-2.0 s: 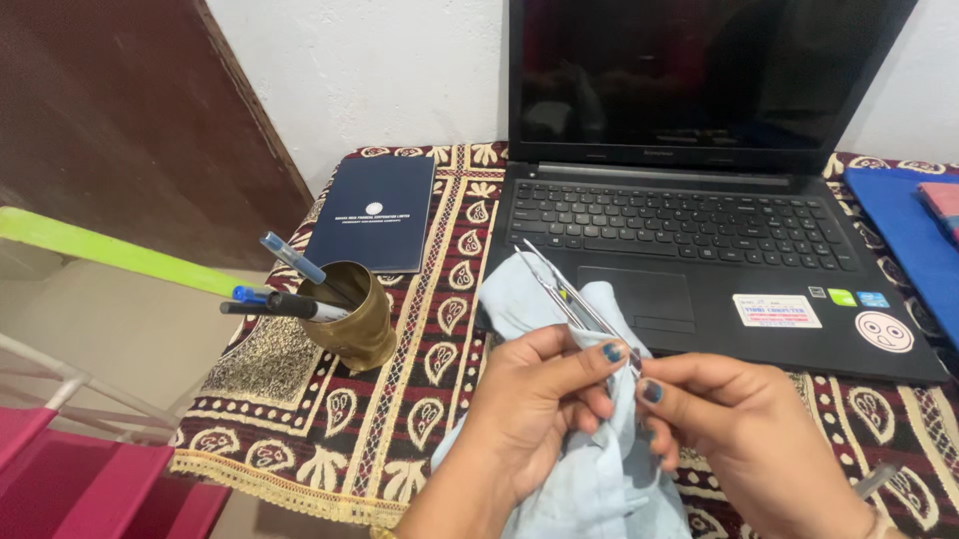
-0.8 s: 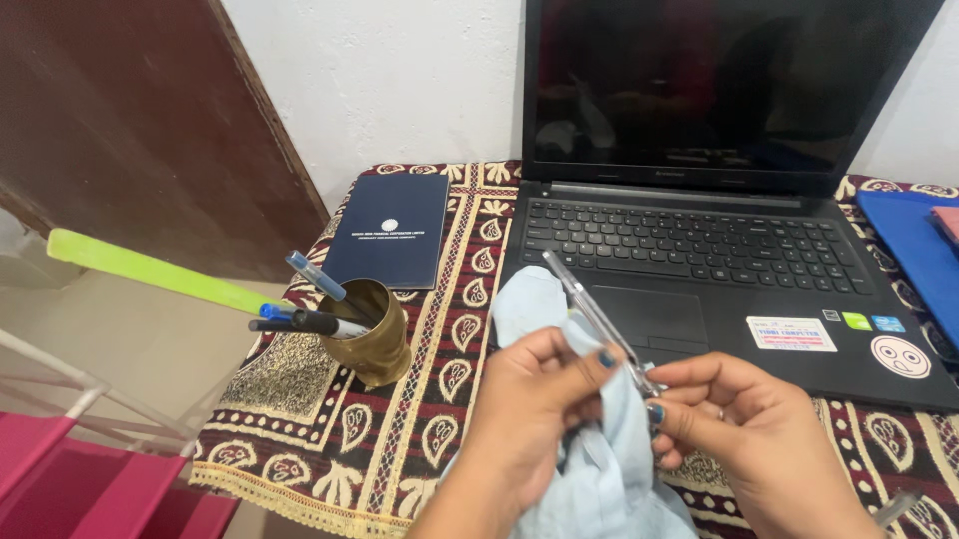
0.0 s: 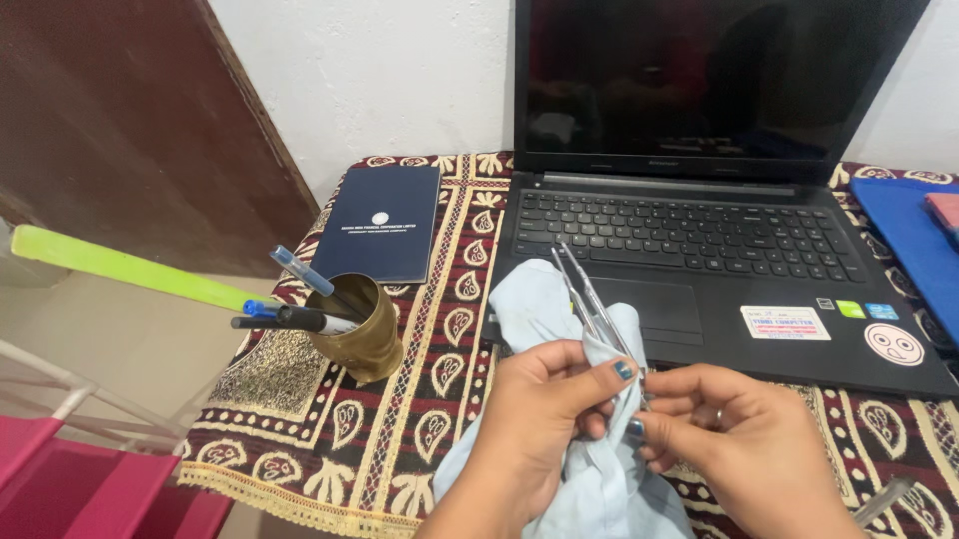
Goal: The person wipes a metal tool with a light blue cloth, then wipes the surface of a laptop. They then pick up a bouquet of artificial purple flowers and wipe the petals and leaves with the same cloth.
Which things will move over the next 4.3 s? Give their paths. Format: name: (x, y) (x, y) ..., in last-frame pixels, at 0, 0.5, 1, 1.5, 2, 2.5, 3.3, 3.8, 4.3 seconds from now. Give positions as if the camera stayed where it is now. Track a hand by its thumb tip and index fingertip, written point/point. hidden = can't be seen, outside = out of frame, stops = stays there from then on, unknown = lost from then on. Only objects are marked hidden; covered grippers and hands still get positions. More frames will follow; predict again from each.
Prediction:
light blue cloth: (587, 442) (589, 438) (439, 411) outside hidden hidden hidden hidden hidden
metal drawing compass: (599, 317) (613, 317) (380, 253) outside hidden hidden hidden hidden hidden
left hand: (617, 377)/(615, 382) (597, 384)/(603, 370) (380, 334)/(398, 287) outside unknown
right hand: (648, 426)/(647, 395) (650, 402)/(643, 367) (542, 350)/(528, 310) unknown

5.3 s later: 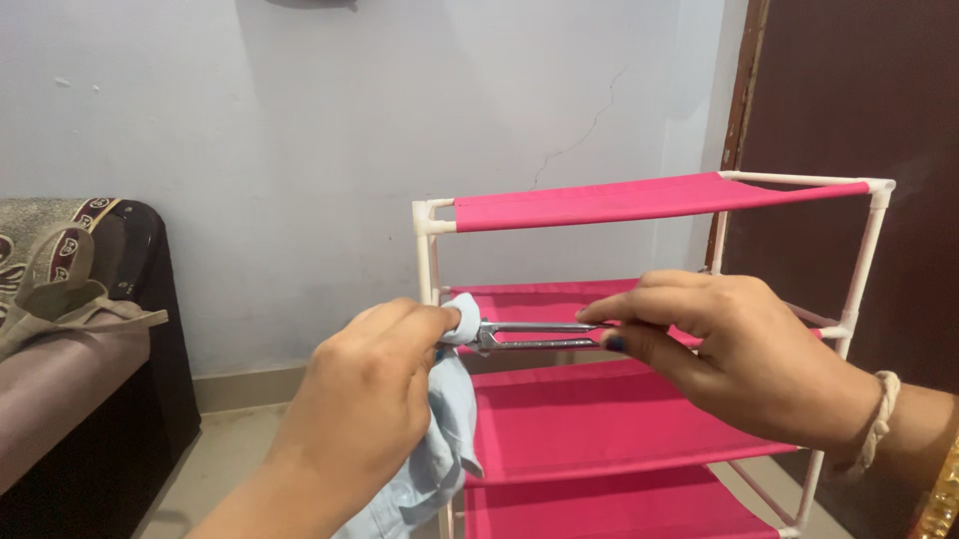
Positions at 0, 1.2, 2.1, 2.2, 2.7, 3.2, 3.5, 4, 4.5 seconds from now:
light blue cloth: (442, 427) (391, 436) (436, 385) (406, 391) (469, 425) (406, 414) (384, 439) (461, 367) (456, 391)
metal drawing compass: (527, 335) (468, 345) (485, 313) (483, 315) (442, 351) (436, 339) (448, 370) (500, 351) (515, 364)
left hand: (424, 347)/(450, 316) (377, 370)/(389, 347) (370, 282)/(399, 271) (339, 282)/(374, 272) (464, 384)/(472, 367) (390, 338)/(398, 332) (400, 373)/(395, 379) (468, 338)/(490, 279) (451, 357)/(465, 320)
right hand: (632, 341)/(597, 317) (553, 341)/(530, 314) (567, 339)/(552, 336) (554, 343)/(539, 339) (497, 392)/(499, 393) (500, 398)/(500, 386) (516, 416)/(516, 406) (544, 377)/(535, 381) (576, 393)/(567, 415)

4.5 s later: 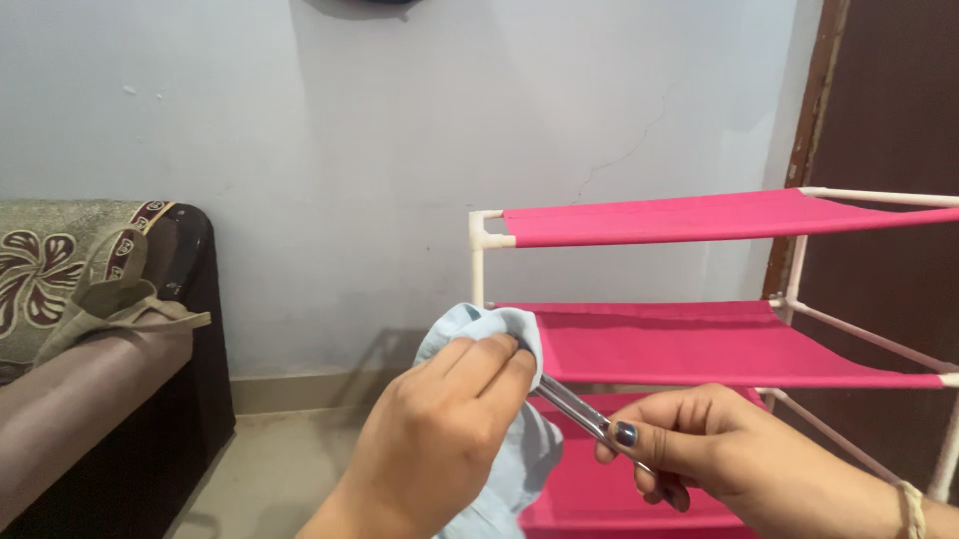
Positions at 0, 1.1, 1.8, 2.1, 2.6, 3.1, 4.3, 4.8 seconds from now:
light blue cloth: (512, 431) (692, 464) outside outside outside outside hidden hidden
metal drawing compass: (566, 401) (780, 389) outside outside outside outside outside outside
left hand: (506, 394)/(522, 355) (668, 384)/(690, 351) outside outside outside outside unknown
right hand: (625, 432)/(614, 455) (923, 444)/(906, 411) unknown

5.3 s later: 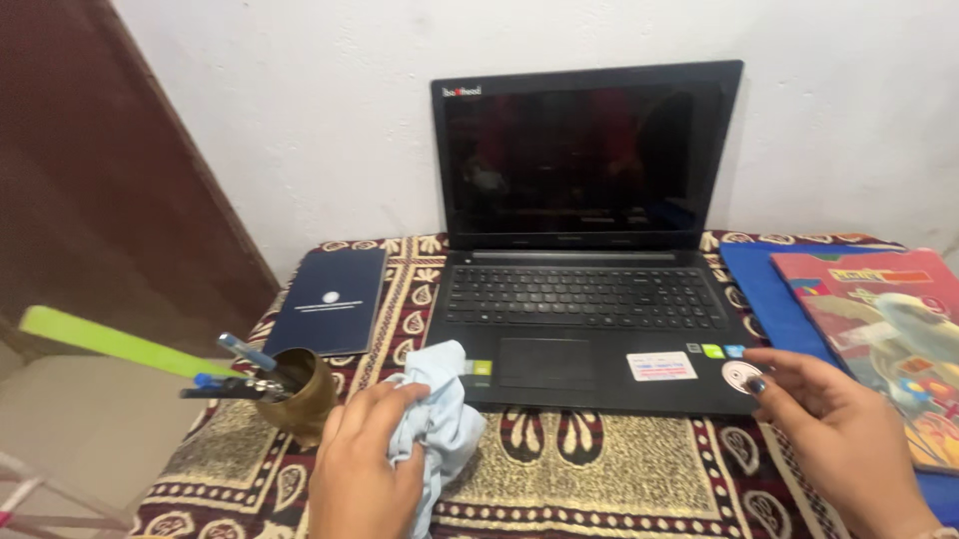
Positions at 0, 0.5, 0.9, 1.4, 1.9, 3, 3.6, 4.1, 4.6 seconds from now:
light blue cloth: (437, 419) (409, 422) (399, 428) (395, 432) (400, 437) (410, 439) (410, 445) (384, 430) (392, 471)
left hand: (413, 449)/(422, 385) (394, 442)/(389, 372) (391, 445)/(382, 375) (381, 447)/(372, 377) (386, 453)/(379, 380) (395, 482)/(407, 423) (392, 471)/(417, 425) (369, 445)/(375, 373) (369, 512)/(382, 433)
right hand: (761, 389)/(754, 362) (690, 383)/(685, 351) (677, 379)/(671, 348) (674, 378)/(669, 348) (681, 380)/(678, 351) (622, 443)/(631, 349) (582, 488)/(585, 399) (582, 504)/(575, 408) (592, 513)/(583, 410)

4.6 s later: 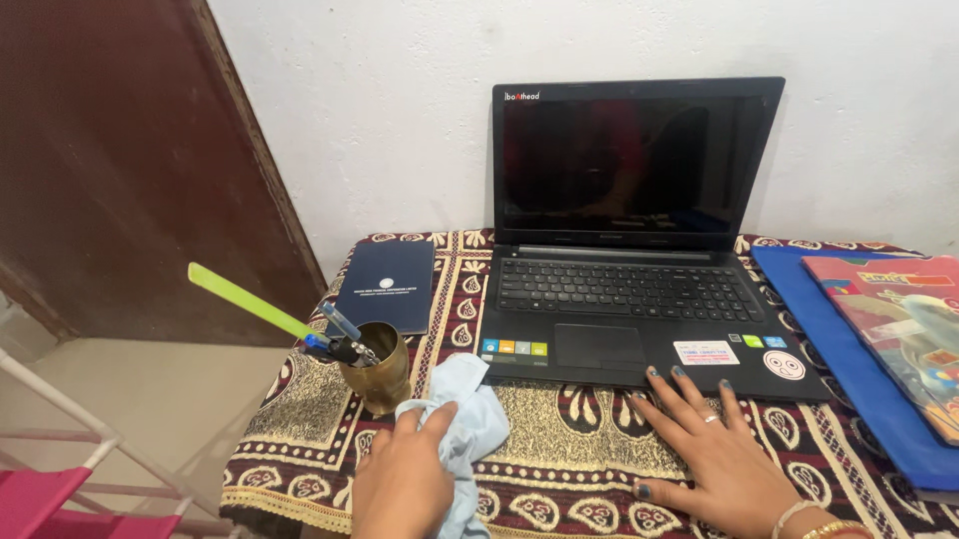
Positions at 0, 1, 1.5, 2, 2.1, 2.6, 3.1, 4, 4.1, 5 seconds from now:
light blue cloth: (465, 434) (456, 418) hidden hidden hidden hidden hidden (461, 466) (448, 487) (536, 512)
clear pen with black tip: hidden hidden hidden hidden hidden hidden outside (568, 405) (564, 423) (514, 402)
left hand: (440, 472)/(449, 403) (584, 465)/(583, 404) outside outside outside outside outside (460, 485)/(428, 402) (428, 473)/(409, 423) (516, 447)/(524, 433)
right hand: (641, 486)/(632, 393) outside outside outside outside outside outside (619, 458)/(601, 450) (606, 462)/(588, 453) (572, 487)/(559, 475)

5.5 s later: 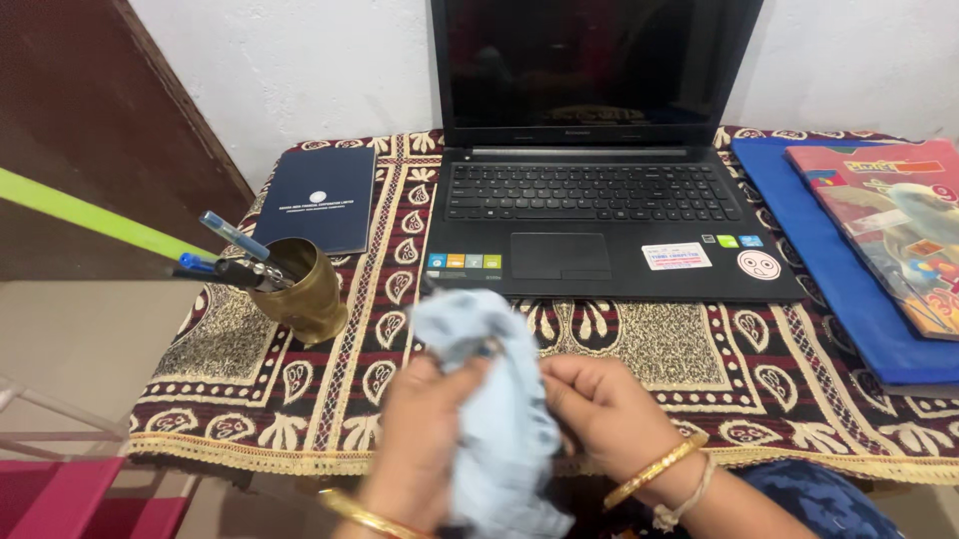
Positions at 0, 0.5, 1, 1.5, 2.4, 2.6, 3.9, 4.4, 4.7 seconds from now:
light blue cloth: (494, 404) (502, 400) (466, 388) (524, 409) (486, 394) (533, 414) (536, 433) (538, 438) (516, 409)
clear pen with black tip: (433, 287) (415, 288) (427, 293) (440, 298) (408, 270) (477, 296) (620, 311) (649, 302) hidden
left hand: (478, 349)/(491, 336) (475, 344)/(483, 324) (440, 325)/(458, 305) (504, 358)/(510, 319) (463, 335)/(474, 302) (534, 362)/(545, 336) (514, 407)/(540, 367) (494, 408)/(517, 364) (499, 362)/(509, 325)
right hand: (534, 389)/(511, 392) (553, 388)/(543, 372) (555, 388)/(550, 386) (572, 354)/(552, 374) (552, 375)/(544, 377) (569, 364)/(549, 380) (632, 311)/(620, 296) (670, 289)/(649, 273) (570, 370)/(564, 352)

